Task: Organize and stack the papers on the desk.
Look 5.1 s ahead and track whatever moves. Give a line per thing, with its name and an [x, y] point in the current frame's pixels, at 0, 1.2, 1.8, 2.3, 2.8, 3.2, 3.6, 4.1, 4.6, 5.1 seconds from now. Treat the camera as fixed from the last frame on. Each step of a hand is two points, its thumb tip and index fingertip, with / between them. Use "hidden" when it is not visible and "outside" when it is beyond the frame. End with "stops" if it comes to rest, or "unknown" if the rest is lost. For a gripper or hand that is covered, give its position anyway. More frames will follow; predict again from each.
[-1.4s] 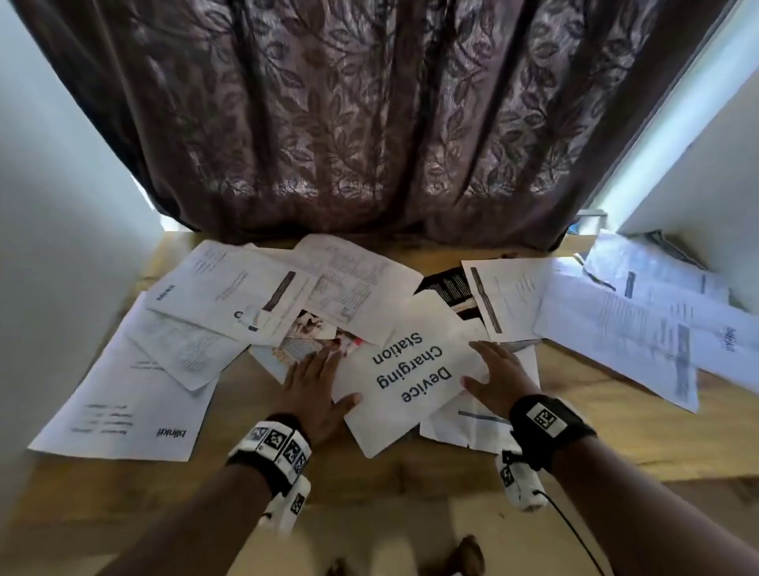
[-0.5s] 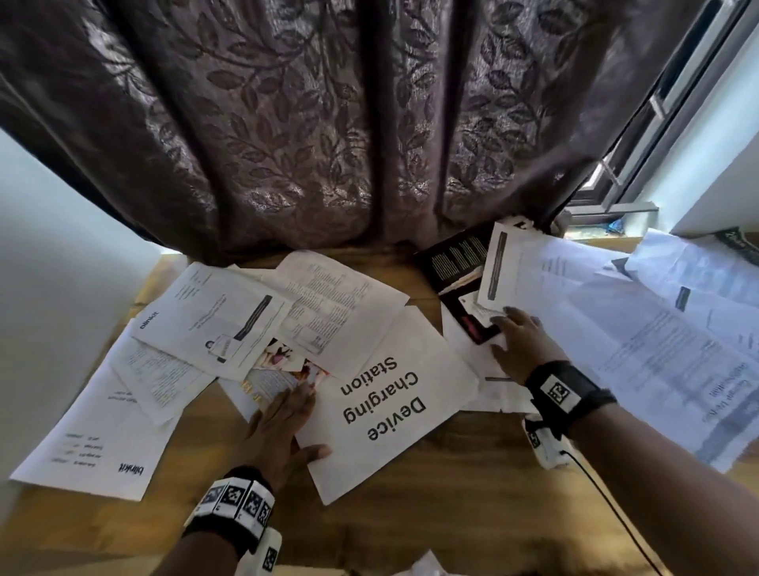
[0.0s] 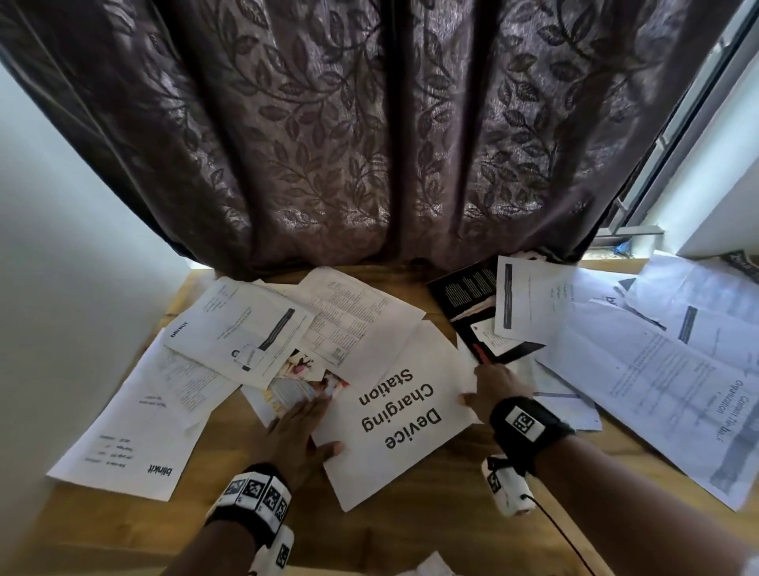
Device Charging Station sheet: [397, 410] [407, 416] [396, 418] [390, 424] [382, 422] stops
blinkit sheet with cartoon figure: [241, 329] [241, 329] [241, 329] [241, 329] [241, 329] [241, 329] [241, 329] [241, 329] [230, 328] [313, 314]
left hand: [341, 441]/[327, 393] [370, 423]/[364, 404] [367, 481]/[355, 398] [352, 489]/[353, 406] [351, 483]/[353, 402] [354, 494]/[348, 401] [362, 511]/[357, 414] [326, 427]/[324, 405] [253, 381]/[240, 353] [318, 395]/[323, 361]
right hand: [462, 394]/[477, 378] [459, 317]/[453, 304] [409, 463]/[407, 398] [337, 412]/[348, 363] [349, 479]/[369, 395] [406, 485]/[449, 400] [404, 482]/[448, 399] [403, 480]/[448, 399] [404, 481]/[447, 400] [428, 392]/[437, 375]

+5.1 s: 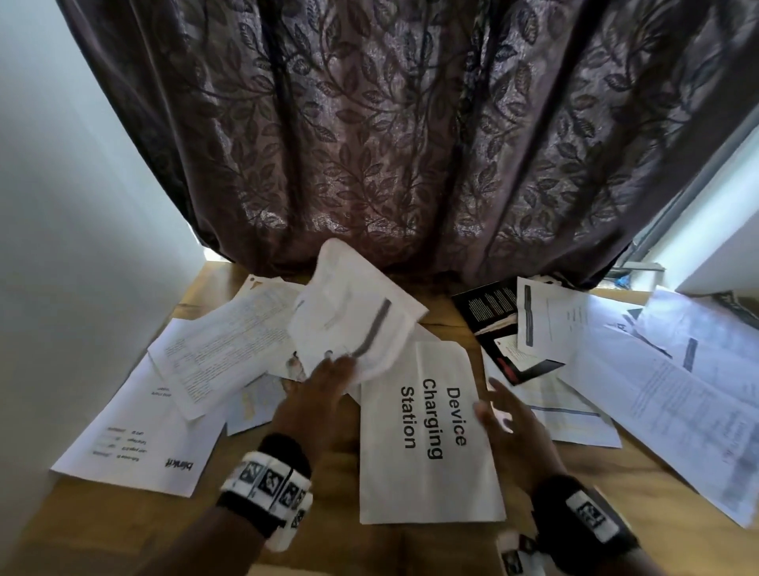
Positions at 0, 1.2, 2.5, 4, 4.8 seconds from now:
blinkit sheet with cartoon figure: [353, 315] [425, 426] stops
left hand: [364, 396]/[366, 362] [388, 482]/[373, 400] [382, 480]/[371, 403] [418, 449]/[401, 356] [244, 400]/[220, 361]
right hand: [473, 400]/[479, 384] [473, 455]/[478, 427] [407, 490]/[414, 419] [465, 514]/[469, 417] [415, 454]/[420, 406]

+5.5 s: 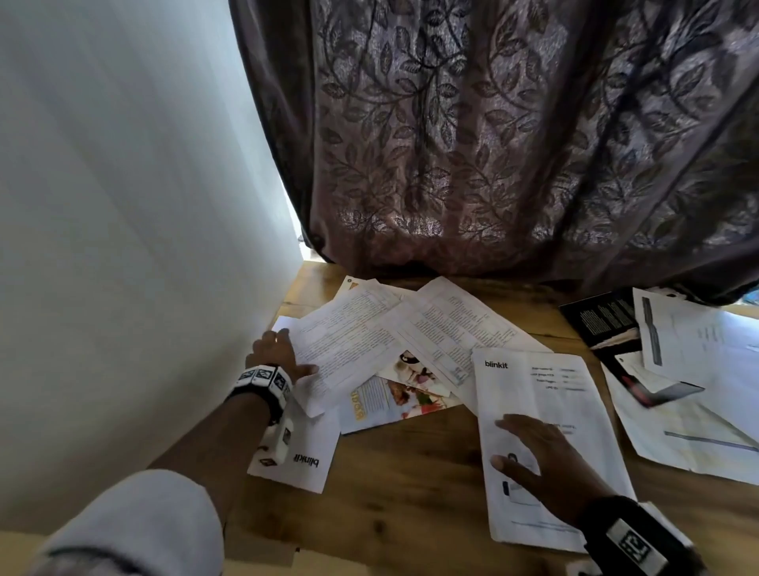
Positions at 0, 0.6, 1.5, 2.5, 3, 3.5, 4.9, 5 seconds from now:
sheet with dense text table: [344, 342] [351, 347] [347, 345] [516, 458] [551, 443] [560, 445] [555, 432] [555, 432]
left hand: [321, 369]/[284, 335] [313, 358]/[295, 340] [314, 356]/[290, 350] [469, 422]/[447, 399] [504, 429]/[482, 393] [530, 459]/[484, 395] [540, 472]/[507, 397] [580, 511]/[560, 415]
right hand: [494, 457]/[496, 422] [491, 478]/[493, 429] [493, 483]/[490, 429] [549, 434]/[546, 422] [601, 430]/[596, 423] [612, 440]/[615, 390] [604, 516]/[581, 408] [601, 517]/[579, 409]

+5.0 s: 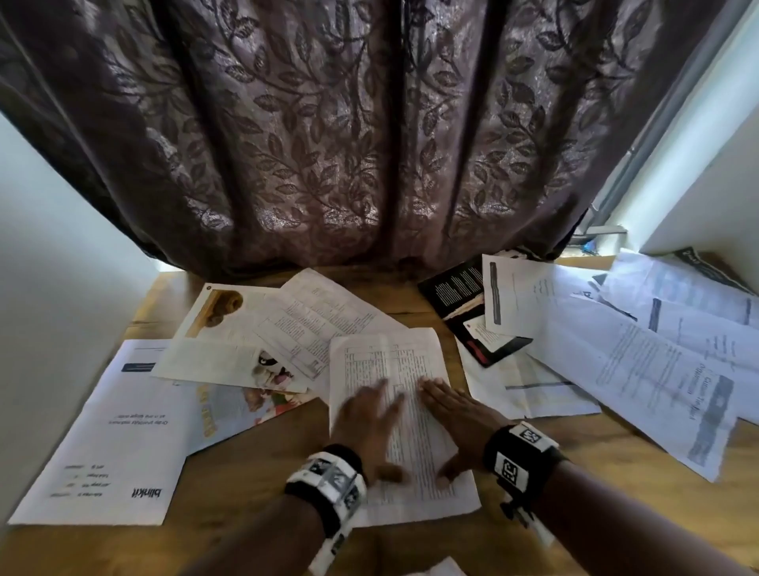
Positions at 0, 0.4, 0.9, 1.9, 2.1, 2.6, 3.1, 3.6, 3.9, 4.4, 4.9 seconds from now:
creased sheet with printed table: [323, 323] [323, 323] [323, 323] [319, 320] [287, 340] [132, 342] [328, 400] [340, 419] [378, 332] [399, 418] [392, 419]
left hand: [413, 478]/[401, 390] [372, 519]/[339, 409] [305, 454]/[290, 411] [144, 489]/[131, 449] [146, 492]/[130, 454] [71, 378]/[142, 361] [271, 376]/[291, 372] [345, 367]/[344, 359] [255, 303]/[273, 315] [341, 406]/[328, 376] [350, 454]/[344, 386]
right hand: [435, 478]/[421, 380] [433, 480]/[423, 379] [429, 485]/[424, 376] [266, 368]/[295, 331] [260, 374]/[267, 365] [176, 360]/[154, 352] [374, 375]/[359, 392] [359, 368]/[347, 326] [436, 311]/[452, 311] [447, 417]/[457, 420] [430, 411]/[446, 377]

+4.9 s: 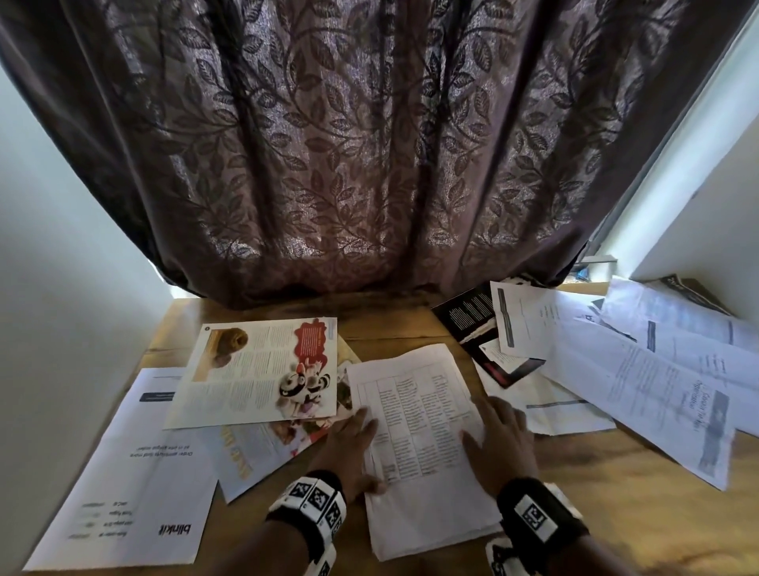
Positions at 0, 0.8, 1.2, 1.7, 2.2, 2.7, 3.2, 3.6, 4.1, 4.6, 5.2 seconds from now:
Curtain Tie-back Organization sheet: [640, 394] [640, 394] [640, 394] [669, 388] [661, 388] [678, 400] [455, 398] [422, 428] [425, 459] [421, 450] [423, 452]
left hand: [385, 478]/[373, 410] [375, 515]/[372, 419] [376, 510]/[373, 417] [485, 426]/[461, 386] [511, 423]/[497, 397] [490, 382]/[475, 370] [415, 349]/[424, 366] [381, 399]/[376, 401] [379, 455]/[368, 433] [383, 457]/[359, 398] [382, 460]/[363, 396]
right hand: [461, 431]/[472, 398] [425, 485]/[433, 391] [461, 470]/[467, 408] [623, 442]/[627, 404] [633, 414]/[623, 412] [625, 426]/[618, 422] [487, 438]/[484, 449] [488, 402]/[490, 395] [475, 434]/[484, 449] [466, 415]/[471, 418] [377, 424]/[381, 382]

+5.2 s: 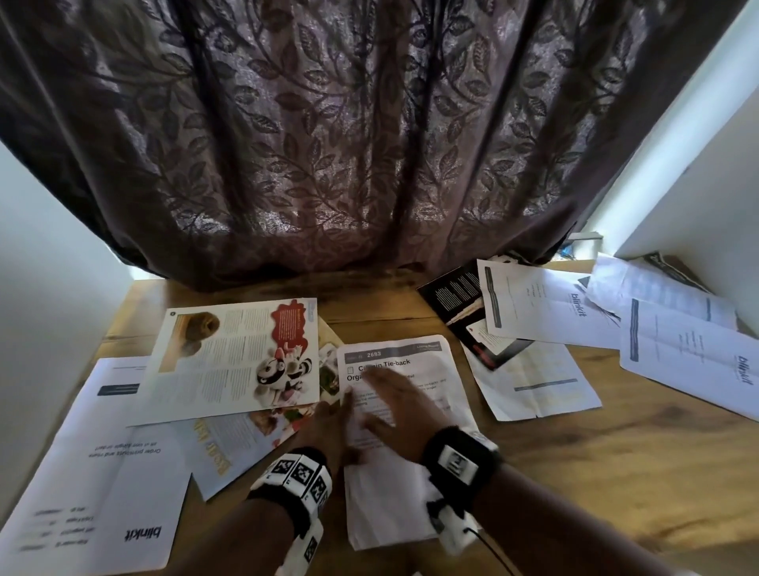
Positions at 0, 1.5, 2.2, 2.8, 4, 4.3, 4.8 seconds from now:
blinkit cover sheet with dark bar: [697, 354] [697, 354] [697, 354] [684, 360] [434, 427] [412, 441] [412, 431]
left hand: [366, 447]/[346, 381] [392, 531]/[381, 402] [456, 404]/[435, 357] [592, 388]/[578, 368] [410, 426]/[400, 404] [383, 451]/[357, 407] [364, 450]/[340, 391]
right hand: [361, 412]/[364, 368] [425, 488]/[438, 405] [520, 420]/[511, 404] [651, 377]/[681, 359] [500, 378]/[490, 365] [461, 426]/[466, 413] [459, 419]/[467, 405]

